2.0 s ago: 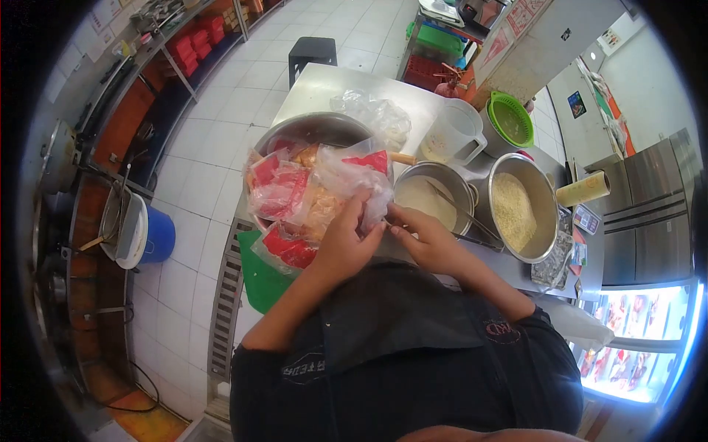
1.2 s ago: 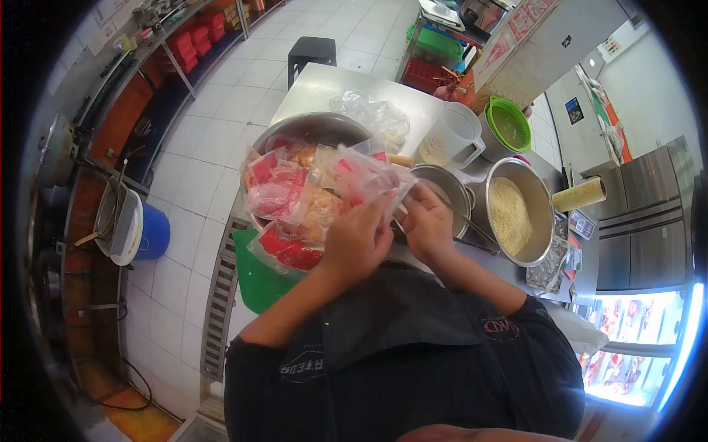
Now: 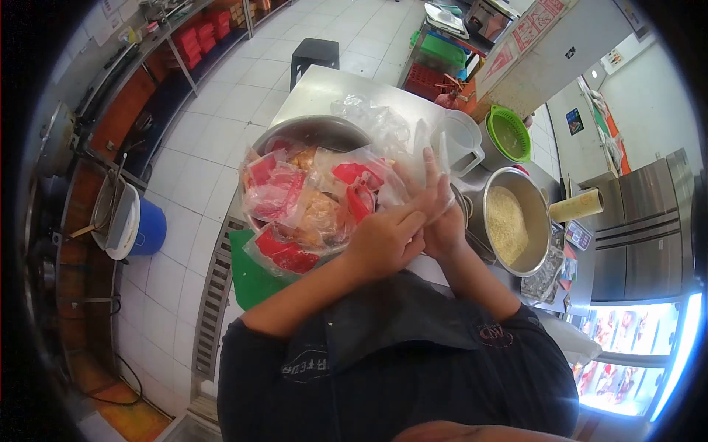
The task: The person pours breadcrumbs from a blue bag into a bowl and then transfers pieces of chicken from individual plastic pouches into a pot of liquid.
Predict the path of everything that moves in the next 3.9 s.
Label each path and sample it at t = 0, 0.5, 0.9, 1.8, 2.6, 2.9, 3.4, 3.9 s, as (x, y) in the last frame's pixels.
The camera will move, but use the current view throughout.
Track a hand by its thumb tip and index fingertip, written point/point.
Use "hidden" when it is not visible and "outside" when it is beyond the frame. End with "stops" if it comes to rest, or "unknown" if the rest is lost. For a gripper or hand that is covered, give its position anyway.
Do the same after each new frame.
red and clear plastic chicken pouch: (354, 186) (354, 186) (354, 186) (352, 187) (344, 217) (350, 220) (352, 220) (374, 223)
left hand: (419, 231)/(421, 218) (433, 255)/(436, 245) (417, 255)/(423, 244) (308, 256)/(308, 240) (332, 239)/(334, 227) (348, 248)/(354, 242) (375, 250)/(376, 247) (346, 254)/(358, 240)
right hand: (452, 175)/(420, 151) (502, 181)/(446, 133) (452, 144)/(414, 120) (377, 164)/(378, 159) (369, 233)/(355, 227) (366, 218)/(358, 203) (358, 212)/(360, 211) (413, 203)/(409, 198)

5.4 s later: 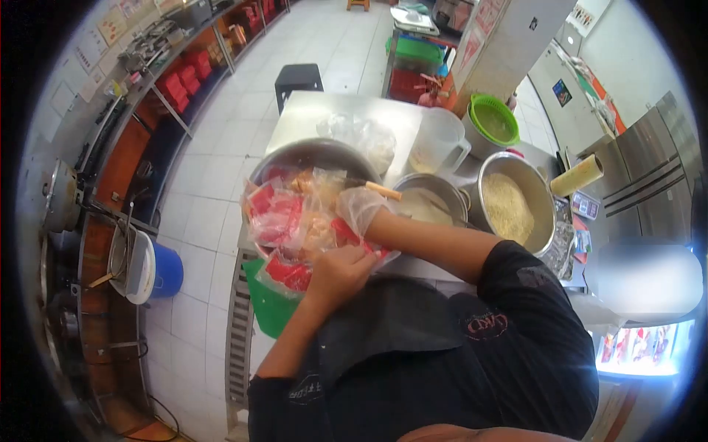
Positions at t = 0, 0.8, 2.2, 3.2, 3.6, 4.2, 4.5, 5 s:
red and clear plastic chicken pouch: (352, 227) (360, 228) (349, 231) (371, 200) (382, 197) (352, 171) (356, 173) (340, 190)
raw chicken piece: hidden (386, 215) (428, 210) hidden hidden hidden hidden hidden
left hand: (369, 264)/(372, 260) (354, 256)/(362, 248) (362, 267)/(370, 261) (334, 236)/(311, 216) (316, 203)/(321, 189) (273, 197)/(287, 182) (278, 201)/(291, 186) (262, 221)/(268, 203)
right hand: (350, 216)/(352, 215) (402, 224)/(389, 205) (355, 240)/(356, 239) (350, 210)/(344, 205) (370, 189)/(362, 184) (434, 200)/(436, 199) (431, 202)/(427, 205) (429, 192)/(425, 186)

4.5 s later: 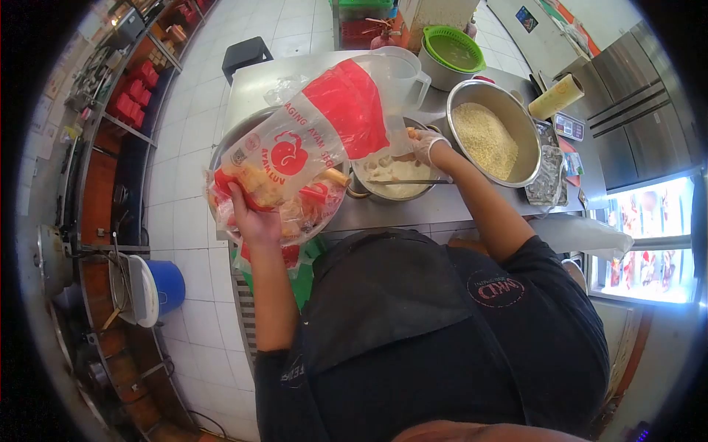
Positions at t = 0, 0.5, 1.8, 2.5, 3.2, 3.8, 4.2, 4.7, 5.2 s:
red and clear plastic chicken pouch: (304, 133) (291, 156) (367, 134) (376, 138) (340, 246) (284, 345) (269, 289) (289, 279) (289, 279)
red and clear plastic chicken pouch: (285, 234) (285, 234) (285, 234) (285, 234) (285, 234) (285, 234) (269, 233) (258, 206) (184, 183)
left hand: (229, 186)/(241, 166) (220, 211)/(224, 190) (295, 129)/(306, 130) (324, 107)/(316, 107) (363, 260)/(354, 253) (283, 342)/(271, 342) (267, 299)/(257, 293) (258, 294)/(263, 292) (239, 240)/(214, 217)
right hand: (395, 144)/(392, 148) (391, 134)/(386, 129) (425, 124)/(421, 128) (430, 137)/(427, 140) (399, 271)/(376, 269) (301, 235)/(291, 226) (261, 259)/(259, 239) (233, 196)/(231, 189) (140, 148)/(138, 155)

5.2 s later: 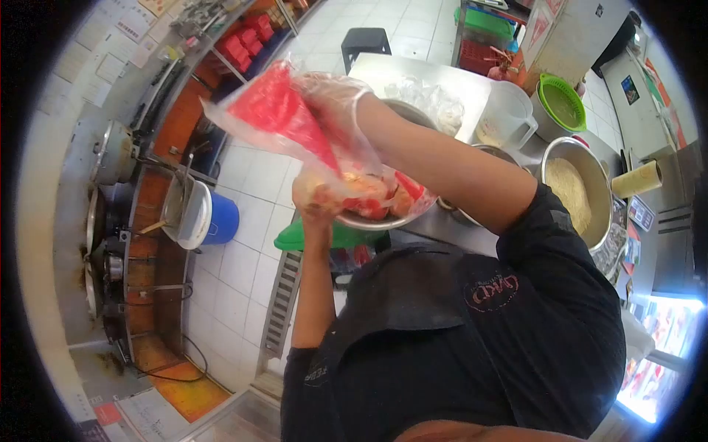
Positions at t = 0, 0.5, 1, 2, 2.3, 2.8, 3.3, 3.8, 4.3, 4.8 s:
red and clear plastic chicken pouch: (301, 135) (365, 148) (411, 170) (413, 179) (413, 183) (420, 178) (434, 169) (455, 174) (452, 170) (489, 155)
handful of raw chicken pieces: hidden hidden hidden (573, 109) (585, 133) (501, 160) hidden hidden hidden hidden
left hand: (335, 203)/(315, 175) (348, 184)/(365, 163) (390, 174)/(408, 156) (389, 174)/(408, 157) (383, 178)/(406, 164) (387, 175)/(407, 157) (408, 168)/(417, 156) (438, 161)/(434, 148) (458, 165)/(449, 149) (501, 149)/(491, 146)
right hand: (290, 86)/(281, 91) (399, 89)/(385, 95) (461, 172)/(448, 162) (584, 109)/(563, 80) (580, 139)/(584, 109) (507, 165)/(499, 151) (482, 175)/(471, 159) (488, 185)/(479, 163) (495, 180)/(489, 161) (519, 161)/(514, 136)

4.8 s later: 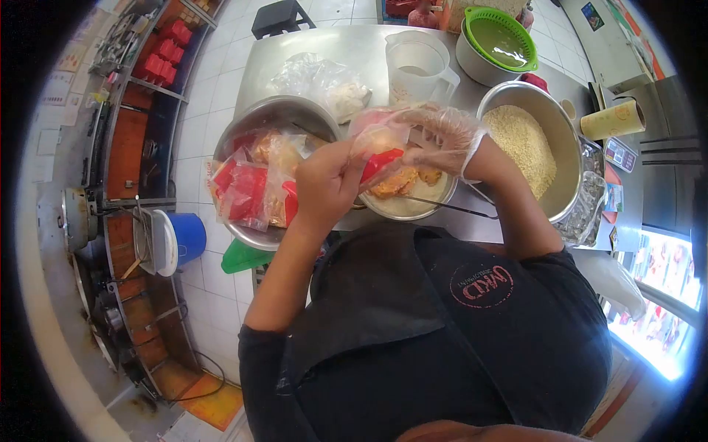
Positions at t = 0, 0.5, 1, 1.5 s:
red and clear plastic chicken pouch: (376, 147) (358, 154) (225, 265) (268, 273)
left hand: (369, 153)/(360, 148) (303, 132)/(307, 129) (213, 314)/(211, 303) (290, 281)/(295, 282)
right hand: (407, 158)/(397, 121) (418, 142)/(413, 110) (387, 142)/(379, 115) (293, 236)/(268, 201)

